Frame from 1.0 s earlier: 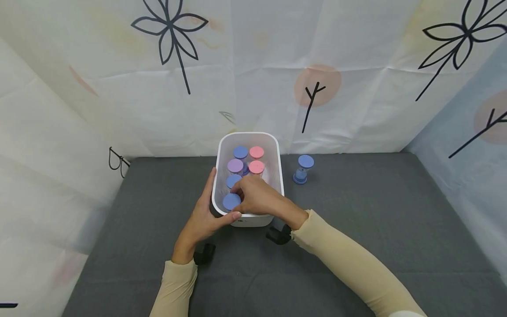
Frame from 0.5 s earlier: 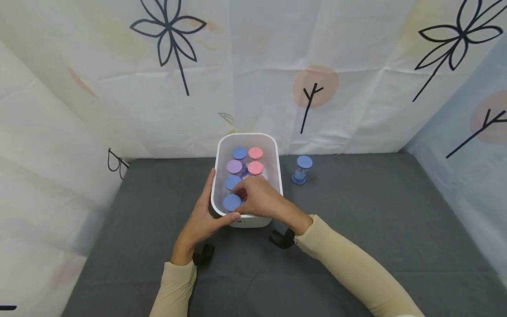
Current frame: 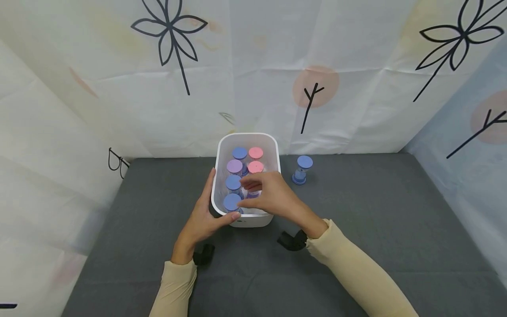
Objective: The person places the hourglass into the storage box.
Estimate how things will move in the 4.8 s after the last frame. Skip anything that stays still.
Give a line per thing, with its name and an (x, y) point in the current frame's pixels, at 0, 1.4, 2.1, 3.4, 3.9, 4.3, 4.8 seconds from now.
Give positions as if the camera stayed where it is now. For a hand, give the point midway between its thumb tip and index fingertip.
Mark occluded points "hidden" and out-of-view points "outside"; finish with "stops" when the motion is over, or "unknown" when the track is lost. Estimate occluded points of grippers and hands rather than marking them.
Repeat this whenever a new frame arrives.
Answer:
blue hourglass: (302, 170) (302, 170) (302, 170) (304, 168) (308, 160) (301, 162) (271, 179)
right hand: (237, 196) (315, 162) (305, 160) (306, 160) (311, 153) (304, 155) (271, 173)

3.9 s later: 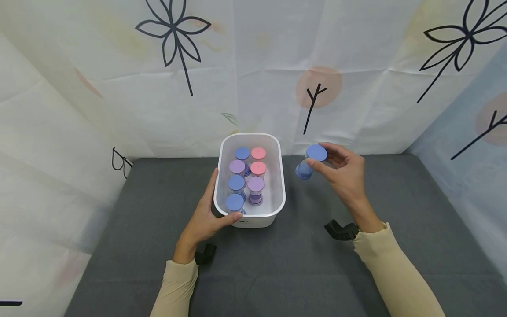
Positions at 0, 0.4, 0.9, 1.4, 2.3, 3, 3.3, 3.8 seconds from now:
blue hourglass: (311, 161) (304, 163) (274, 179) (259, 191) (255, 202) stops
right hand: (314, 153) (306, 156) (273, 174) (254, 187) (250, 203) stops

